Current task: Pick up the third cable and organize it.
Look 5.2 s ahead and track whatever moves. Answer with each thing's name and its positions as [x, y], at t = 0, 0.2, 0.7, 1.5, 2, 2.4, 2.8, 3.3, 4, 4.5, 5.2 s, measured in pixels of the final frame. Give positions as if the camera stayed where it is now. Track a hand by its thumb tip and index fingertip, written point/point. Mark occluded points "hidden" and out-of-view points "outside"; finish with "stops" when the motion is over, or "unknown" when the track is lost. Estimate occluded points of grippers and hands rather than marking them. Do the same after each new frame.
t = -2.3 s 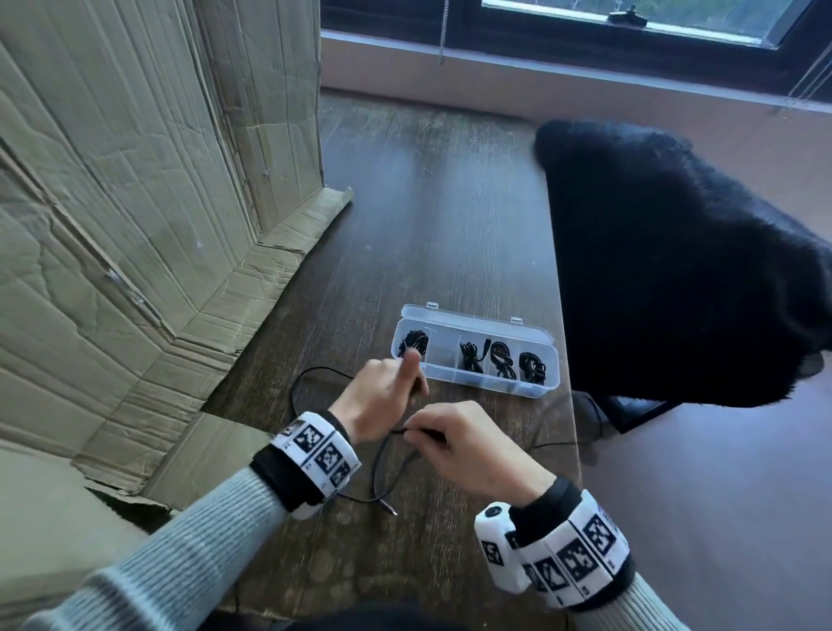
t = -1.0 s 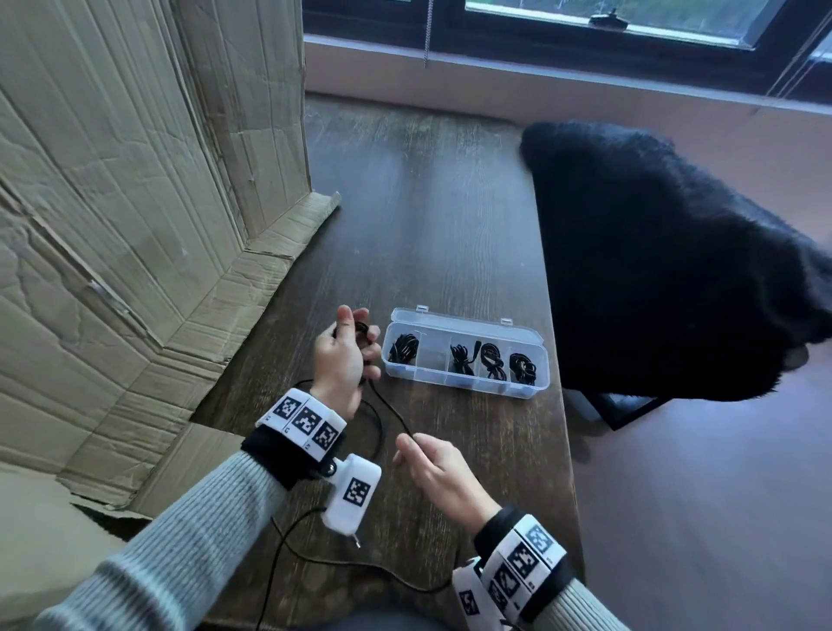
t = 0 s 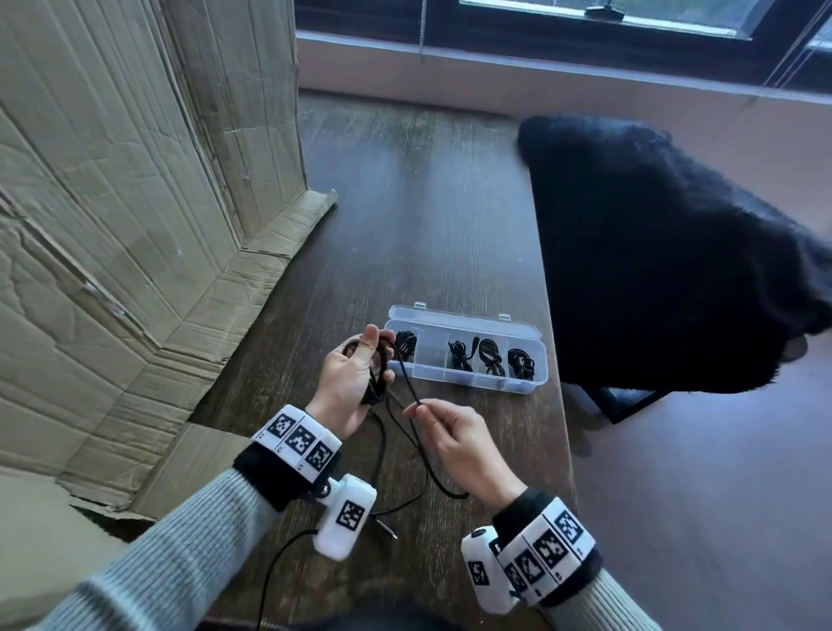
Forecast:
long black cable: [377, 381] [377, 372] [389, 382] [403, 398] [365, 363] [371, 421] [419, 439] [389, 398] [372, 391] [423, 436] [386, 369]
left hand: [374, 326]/[393, 338] [359, 322]/[378, 332] [381, 310]/[392, 322] [431, 401]/[438, 405] [349, 317]/[372, 319] [388, 326]/[387, 329] [446, 470]/[443, 443] [404, 366]/[422, 373] [365, 326]/[376, 335] [454, 459]/[459, 438] [385, 324]/[408, 336]
right hand: [420, 407]/[408, 419] [399, 411]/[394, 430] [448, 385]/[441, 370] [460, 381]/[464, 388] [421, 425]/[403, 404] [416, 441]/[406, 447] [438, 415]/[440, 410] [458, 388]/[459, 395] [398, 451]/[393, 463] [443, 402]/[459, 395] [432, 411]/[412, 409]

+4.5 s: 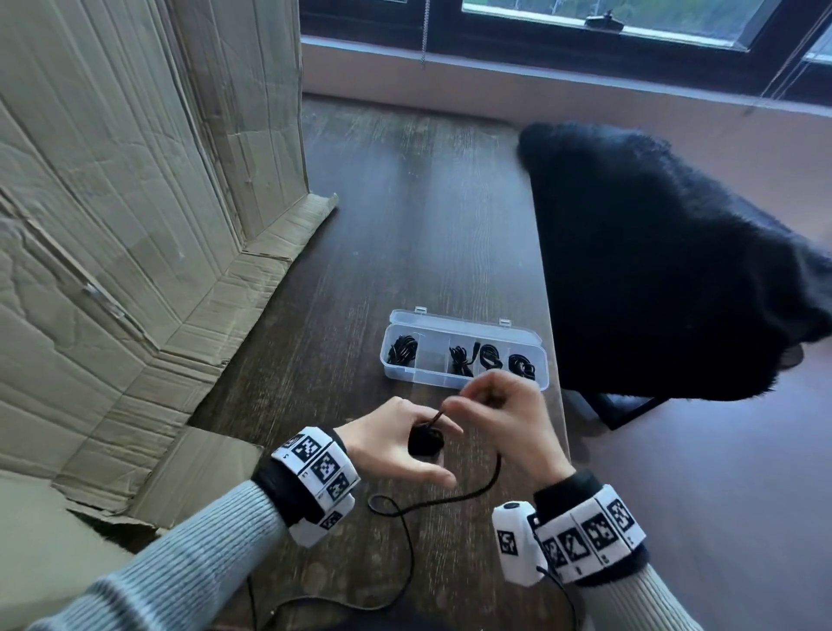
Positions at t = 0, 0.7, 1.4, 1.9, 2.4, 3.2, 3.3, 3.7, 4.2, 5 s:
long black cable: [425, 441] [388, 373] [371, 369] [395, 369] [415, 367] [374, 351] [374, 389] [421, 376] [393, 374] [368, 418]
left hand: [457, 465]/[461, 444] [388, 328]/[410, 341] [367, 320]/[379, 325] [399, 315]/[397, 332] [430, 345]/[426, 326] [370, 285]/[385, 280] [388, 298]/[406, 309] [456, 390]/[460, 374] [416, 336]/[432, 334] [383, 313]/[387, 323]
right hand: [446, 407]/[461, 401] [434, 417]/[414, 414] [407, 414]/[402, 427] [403, 368]/[383, 407] [430, 372]/[427, 405] [413, 415]/[409, 426] [410, 410]/[418, 427] [435, 367]/[457, 359] [451, 377]/[447, 360] [388, 447]/[392, 461]

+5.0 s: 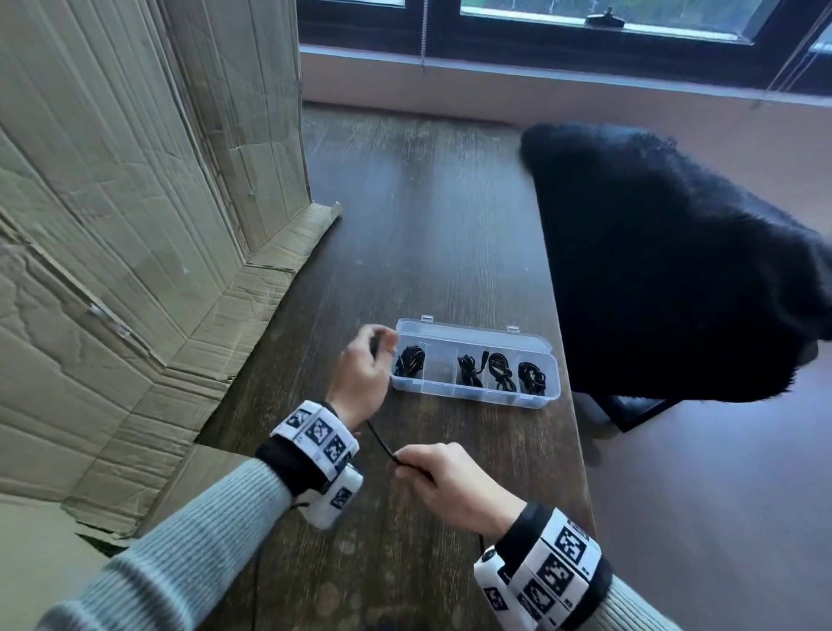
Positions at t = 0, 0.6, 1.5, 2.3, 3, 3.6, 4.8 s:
long black cable: [377, 436] [427, 422] [398, 395] [409, 458] [425, 439] [425, 445] [446, 408]
left hand: [390, 327]/[394, 337] [452, 450]/[468, 417] [404, 347]/[410, 354] [427, 378]/[446, 430] [437, 473]/[400, 357] [426, 466]/[440, 370] [441, 393]/[445, 365]
right hand: [399, 466]/[403, 479] [447, 413]/[452, 407] [409, 461]/[414, 471] [420, 437]/[428, 435] [428, 416]/[418, 404] [429, 445]/[425, 427] [464, 406]/[463, 385]

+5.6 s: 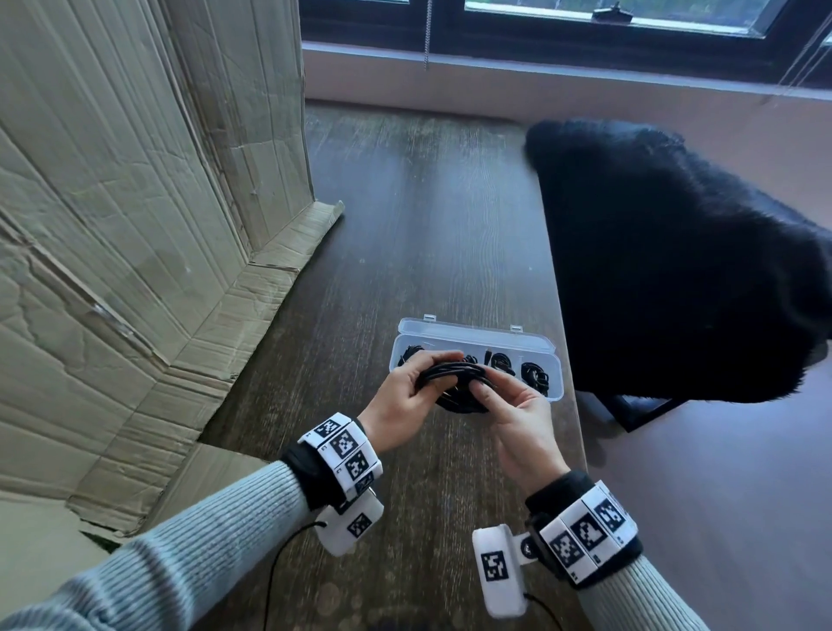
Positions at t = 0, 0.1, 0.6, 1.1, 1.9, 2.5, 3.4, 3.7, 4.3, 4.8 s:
long black cable: [456, 386] [458, 383] [456, 387] [452, 398] [458, 408] [458, 417] [463, 410] [454, 412] [445, 402] [445, 407]
left hand: [451, 375]/[457, 353] [451, 372]/[440, 346] [444, 374]/[457, 367] [445, 383]/[454, 378] [454, 438]/[463, 371] [460, 442]/[462, 385] [450, 419]/[458, 373] [453, 430]/[462, 381] [461, 426]/[464, 386] [460, 420]/[462, 380]
right hand: [471, 380]/[470, 367] [476, 385]/[476, 368] [473, 390]/[475, 372] [471, 401]/[460, 390] [477, 393]/[458, 396] [472, 400]/[452, 408] [471, 388]/[450, 393] [459, 397]/[440, 398] [452, 397]/[443, 394] [452, 391]/[439, 388]

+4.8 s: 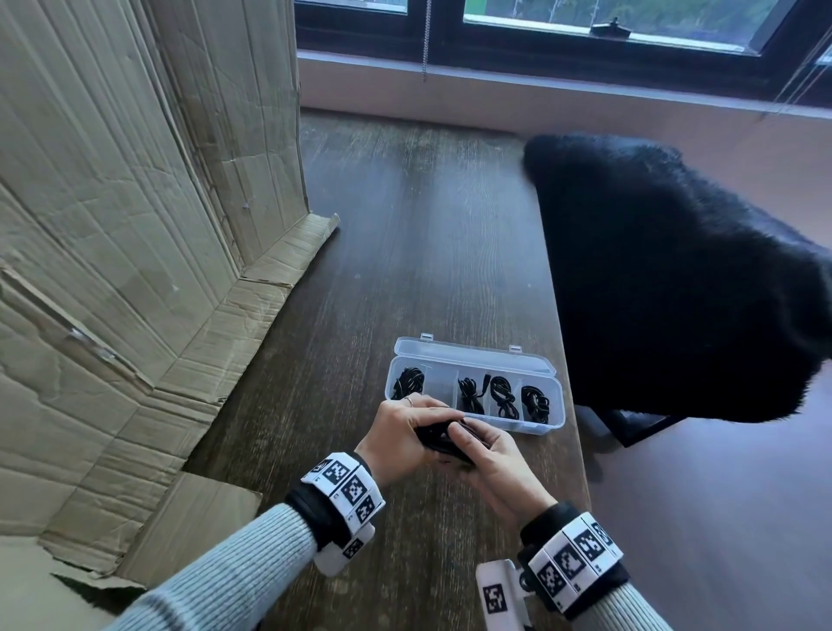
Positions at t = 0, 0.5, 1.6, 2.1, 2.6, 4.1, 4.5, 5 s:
long black cable: [443, 440] [446, 442] [432, 452] [434, 462] [427, 457] [421, 435] [412, 435] [425, 428]
left hand: [459, 454]/[462, 411] [453, 446]/[460, 416] [434, 452]/[436, 423] [439, 467]/[445, 431] [437, 427]/[429, 414] [435, 378]/[438, 402] [429, 391]/[417, 364] [438, 383]/[429, 363]
right hand: [451, 426]/[437, 418] [439, 453]/[428, 417] [435, 466]/[440, 440] [464, 421]/[449, 431] [396, 509]/[420, 417] [423, 431]/[416, 408] [412, 440]/[420, 397] [419, 433]/[414, 427]

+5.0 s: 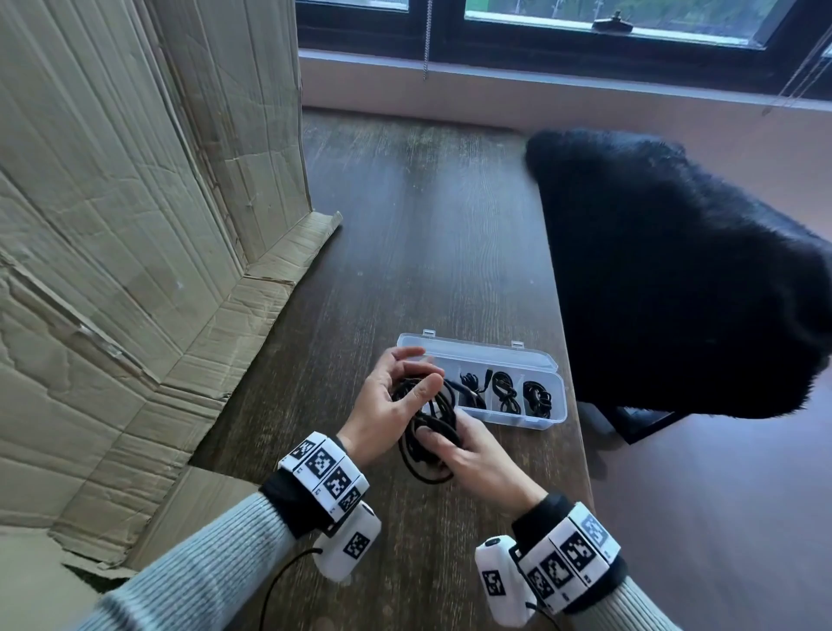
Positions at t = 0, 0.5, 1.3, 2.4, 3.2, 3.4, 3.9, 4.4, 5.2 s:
long black cable: [426, 422] [459, 398] [432, 428] [418, 399] [392, 381] [389, 373] [367, 382] [412, 397] [421, 398]
left hand: [439, 377]/[430, 357] [429, 438]/[412, 367] [470, 411]/[446, 373] [438, 370]/[438, 357] [371, 325]/[388, 340] [363, 324]/[379, 336] [326, 321]/[376, 337] [432, 435]/[440, 391] [458, 420]/[456, 392]
right hand: [420, 427]/[415, 421] [473, 393]/[445, 392] [421, 439]/[408, 442] [421, 399]/[417, 431] [441, 403]/[443, 397] [434, 404]/[428, 401] [468, 393]/[469, 362] [432, 369]/[424, 370] [438, 374]/[435, 370]

